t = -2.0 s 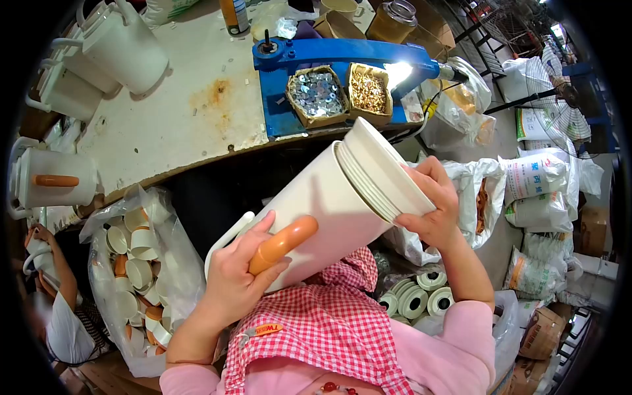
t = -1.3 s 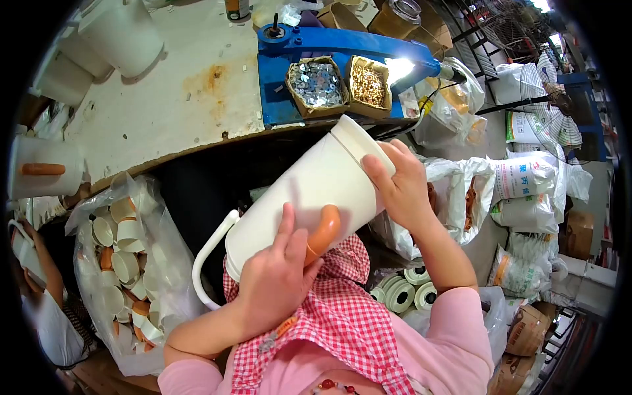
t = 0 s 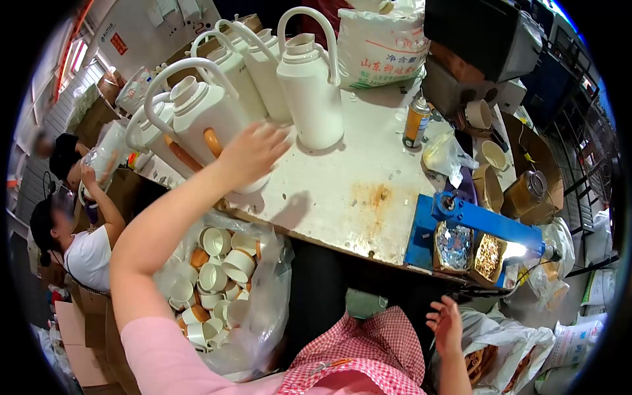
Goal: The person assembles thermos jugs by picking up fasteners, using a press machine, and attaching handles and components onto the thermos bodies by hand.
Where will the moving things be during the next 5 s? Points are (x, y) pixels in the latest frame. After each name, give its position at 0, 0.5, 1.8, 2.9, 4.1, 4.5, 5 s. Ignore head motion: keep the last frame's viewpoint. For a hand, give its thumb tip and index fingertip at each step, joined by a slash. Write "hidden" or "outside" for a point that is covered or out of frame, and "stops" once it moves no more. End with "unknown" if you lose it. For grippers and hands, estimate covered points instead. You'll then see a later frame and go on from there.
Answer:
white thermos body with carry handle: (310, 94) (317, 105) (355, 329) (361, 330) (364, 329) (358, 325) (340, 197)
small brass rivet: hidden hidden (485, 251) (457, 193) hidden hidden hidden
left hand: (266, 150)/(280, 135) (288, 72)/(292, 59) (313, 297)/(314, 275) (319, 297)/(316, 272) (317, 294)/(319, 273) (302, 289)/(306, 272) (256, 188)/(255, 176)
right hand: (454, 304)/(442, 298) (393, 299)/(395, 282) (488, 251)/(490, 250) (463, 196)/(464, 184) (466, 195)/(467, 193) (464, 203)/(465, 202) (440, 221)/(436, 206)

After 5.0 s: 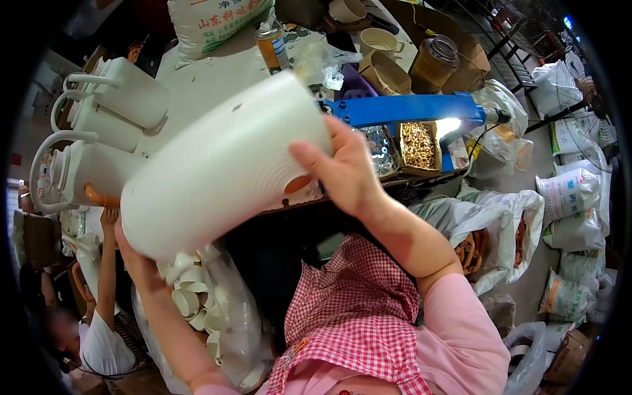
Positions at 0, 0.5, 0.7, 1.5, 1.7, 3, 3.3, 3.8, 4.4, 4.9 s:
white thermos body with carry handle: (225, 166) (352, 115) (355, 114) (363, 113) (366, 113) (362, 108) (391, 117) (347, 134) stops
orange plastic side handle: hidden hidden hidden hidden hidden (495, 254) (491, 233) (389, 97) (359, 90) (321, 88)
left hand: (130, 219)/(130, 205) (236, 124)/(244, 113) (245, 123)/(249, 113) (256, 118)/(262, 110) (270, 113)/(261, 94) (309, 98)/(303, 70) (330, 111)/(322, 78) (337, 115)/(307, 80) (341, 118)/(314, 90) (339, 118)/(314, 94)
right hand: (296, 144)/(292, 127) (442, 123)/(439, 114) (447, 125)/(447, 117) (448, 119)/(446, 112) (444, 117)/(442, 111) (491, 261)/(495, 257) (494, 220)/(496, 207) (305, 71)/(330, 78) (306, 75)/(329, 70) (305, 81)/(327, 68)

